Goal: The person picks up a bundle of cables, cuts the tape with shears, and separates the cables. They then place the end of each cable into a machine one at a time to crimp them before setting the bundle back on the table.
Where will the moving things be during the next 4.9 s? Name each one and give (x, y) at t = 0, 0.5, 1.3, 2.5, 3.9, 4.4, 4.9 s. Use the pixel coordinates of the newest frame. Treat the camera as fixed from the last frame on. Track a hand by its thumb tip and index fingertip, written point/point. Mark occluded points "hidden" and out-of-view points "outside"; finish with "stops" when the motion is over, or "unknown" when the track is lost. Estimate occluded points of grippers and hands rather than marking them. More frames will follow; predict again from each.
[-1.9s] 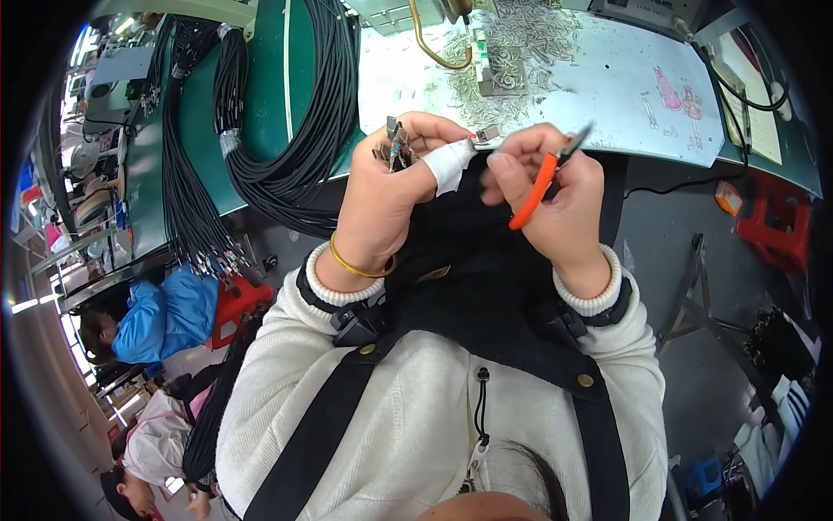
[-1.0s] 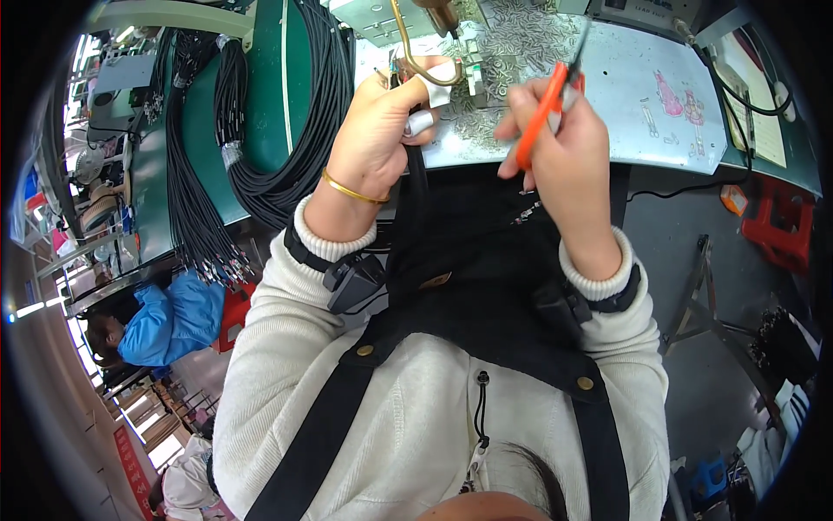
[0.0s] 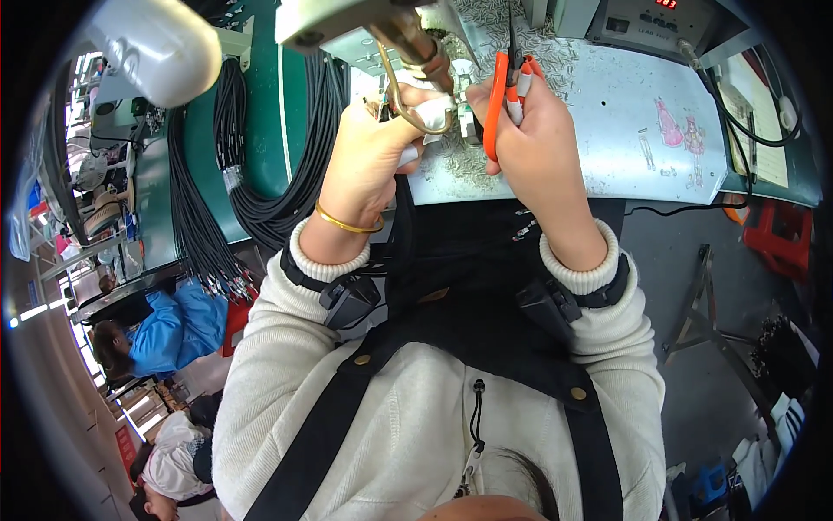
orange-handled shears: (508, 83) (573, 151) (482, 270) (493, 238) (509, 84) (513, 88) (492, 217)
taped bundle of black cables: (271, 219) (274, 241) (271, 253) (274, 251) (266, 216) (264, 229) (269, 243)
left hand: (441, 111)/(437, 105) (408, 188)/(420, 152) (423, 231)/(442, 216) (434, 217)/(433, 198) (435, 106)/(434, 102) (436, 115)/(441, 101) (452, 221)/(472, 190)
right hand: (473, 94)/(478, 97) (527, 146)/(531, 145) (465, 221)/(443, 209) (466, 232)/(492, 233) (472, 92)/(479, 99) (475, 97)/(482, 106) (472, 197)/(479, 189)

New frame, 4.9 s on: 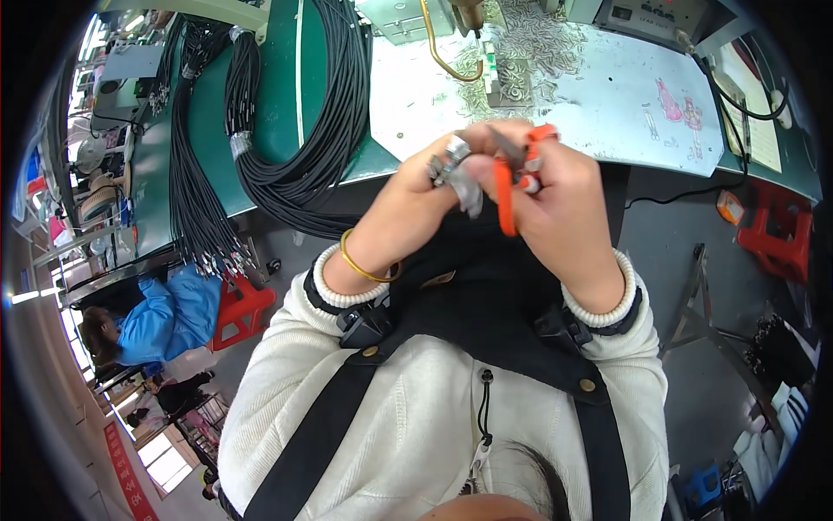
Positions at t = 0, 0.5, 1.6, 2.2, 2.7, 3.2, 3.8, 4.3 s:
orange-handled shears: (515, 169) (561, 147) (566, 161) (500, 191) (538, 63) (527, 60) (567, 96) (537, 146)
taped bundle of black cables: (282, 193) (284, 196) (287, 197) (287, 189) (283, 177) (288, 163) (283, 180) (286, 195)
left hand: (472, 178)/(493, 150) (475, 195)/(490, 174) (467, 170)/(466, 144) (457, 142)/(460, 124) (461, 70)/(467, 64) (462, 75)/(457, 74) (443, 106)/(459, 92) (483, 188)/(501, 172)
right hand: (497, 148)/(503, 143) (505, 155)/(491, 151) (500, 155)/(497, 158) (475, 187)/(503, 209) (509, 64)/(509, 79) (494, 64)/(496, 72) (519, 87)/(524, 99) (500, 160)/(499, 151)

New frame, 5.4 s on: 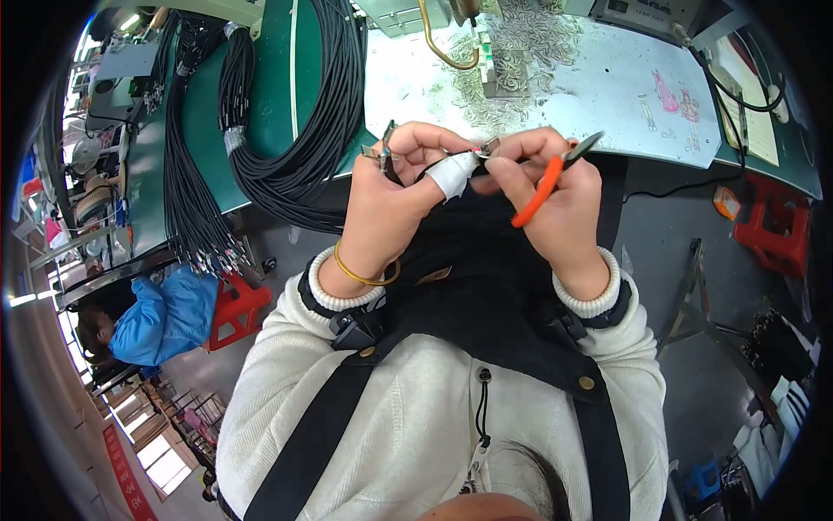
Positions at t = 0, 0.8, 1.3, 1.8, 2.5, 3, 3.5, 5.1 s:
orange-handled shears: (551, 176) (556, 87) (521, 46) (524, 48) (569, 123) (535, 172) (513, 217) (540, 156)
taped bundle of black cables: (279, 189) (275, 177) (276, 158) (274, 166) (278, 183) stops
left hand: (462, 169)/(461, 145) (454, 65)/(460, 57) (456, 62)/(454, 62) (459, 65)/(454, 63) (447, 134)/(474, 138) (471, 187)/(493, 163) (461, 175)/(476, 151) (448, 96)/(456, 90)
right hand: (497, 160)/(504, 158) (515, 83)/(514, 103) (487, 52)/(493, 61) (490, 55)/(496, 62) (520, 117)/(517, 136) (503, 157)/(500, 140) (503, 151)/(501, 138) (491, 154)/(502, 180)

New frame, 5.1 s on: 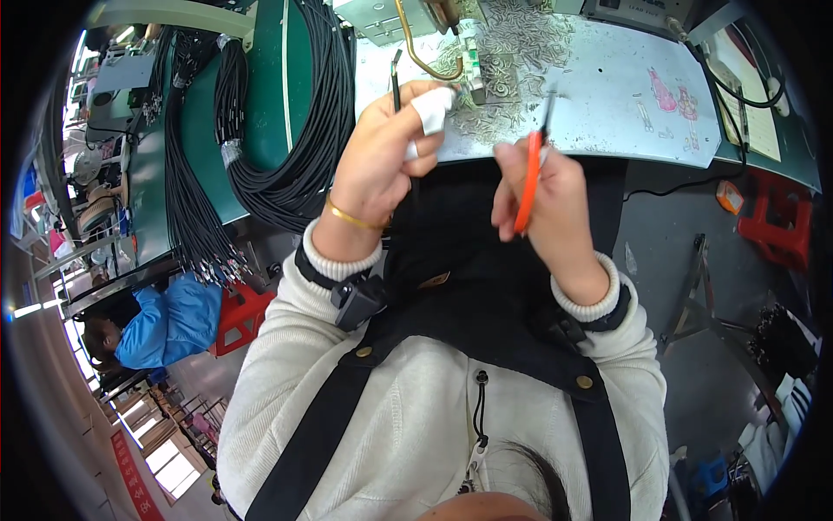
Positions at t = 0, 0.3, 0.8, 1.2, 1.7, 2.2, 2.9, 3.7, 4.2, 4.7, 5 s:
orange-handled shears: (535, 163) (520, 50) (516, 49) (518, 49) (523, 134) (520, 228) (552, 163) (545, 134) (519, 49) (515, 53) (539, 87)
taped bundle of black cables: (273, 201) (273, 187) (271, 172) (270, 179) (274, 196) (274, 201) (277, 198) (273, 194) (275, 172) (272, 171) (272, 183)
left hand: (441, 105)/(448, 99) (449, 68)/(455, 62) (446, 75)/(449, 68) (446, 73)/(451, 68) (463, 165)/(473, 156) (454, 169)/(450, 143) (463, 166)/(460, 137) (442, 82)/(453, 71) (445, 71)/(455, 65) (439, 77)/(448, 67) (441, 105)/(454, 86)
right hand: (485, 162)/(496, 188) (485, 54)/(496, 69) (478, 54)/(488, 66) (479, 58)/(488, 67) (488, 137)/(501, 141) (495, 166)/(498, 162) (497, 140)/(489, 154) (497, 128)/(500, 153) (481, 59)/(486, 65) (479, 60)/(487, 67) (493, 88)/(497, 96)

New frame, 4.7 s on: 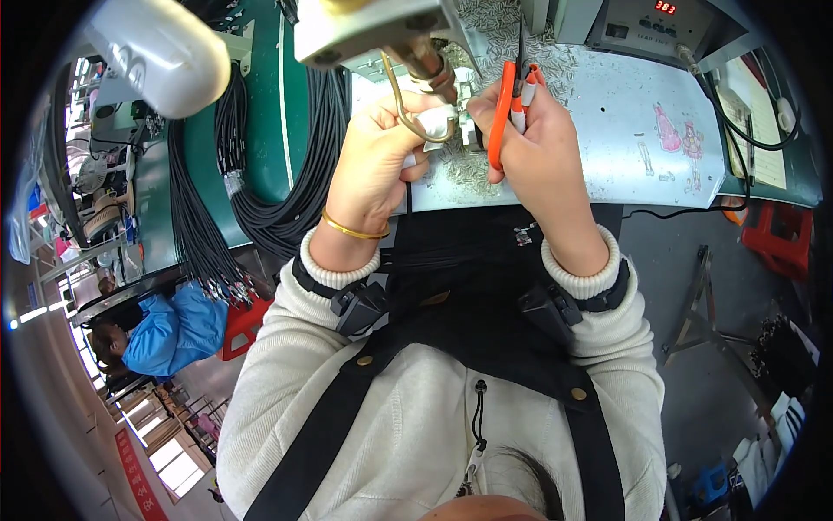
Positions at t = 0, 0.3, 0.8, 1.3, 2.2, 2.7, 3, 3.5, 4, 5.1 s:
orange-handled shears: (512, 94) (534, 133) (582, 209) (513, 229) (320, 192) (299, 219) (292, 303) (309, 289) (347, 303) (409, 256)
taped bundle of black cables: (271, 225) (272, 238) (273, 239) (282, 234) (215, 215) (246, 263) (244, 280) (230, 325) (262, 351) (273, 290)
left hand: (433, 120)/(442, 107) (434, 151)/(448, 129) (359, 198)/(308, 159) (323, 182)/(306, 148) (63, 206)/(64, 198) (147, 271)/(145, 261) (182, 288)/(177, 267) (254, 318)/(240, 270) (209, 290)/(223, 251) (368, 250)/(381, 227)
right hand: (473, 104)/(482, 108) (487, 136)/(491, 142) (536, 188)/(532, 200) (474, 215)/(476, 224) (324, 198)/(312, 187) (272, 232)/(276, 226) (289, 322)/(295, 303) (293, 310)/(299, 290) (307, 315)/(320, 303) (378, 265)/(386, 262)

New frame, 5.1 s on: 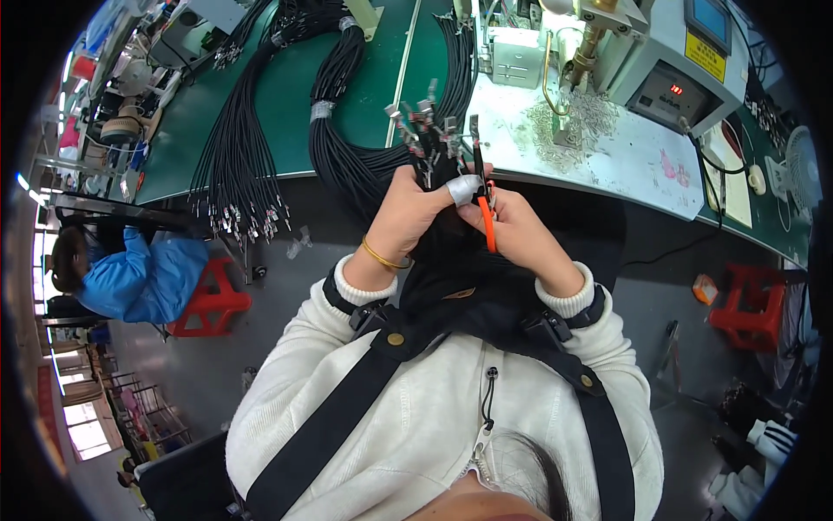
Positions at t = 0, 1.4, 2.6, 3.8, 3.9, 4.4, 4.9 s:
orange-handled shears: (487, 208) (533, 206) (601, 231) (584, 183) (582, 179) (577, 199) (588, 193)
taped bundle of black cables: (371, 182) (371, 175) (372, 177) (377, 161) (381, 159) (391, 154) (395, 154)
left hand: (474, 178)/(481, 171) (488, 155)/(496, 152) (523, 192)/(531, 179) (526, 176)/(528, 168) (523, 174)/(526, 165) (526, 180)/(525, 168) (529, 177)/(528, 169)
right hand: (460, 207)/(459, 213) (507, 192)/(492, 193) (543, 182)/(555, 145) (560, 167)/(553, 168) (558, 170)/(552, 168) (551, 176)/(549, 171) (553, 174)/(552, 179)

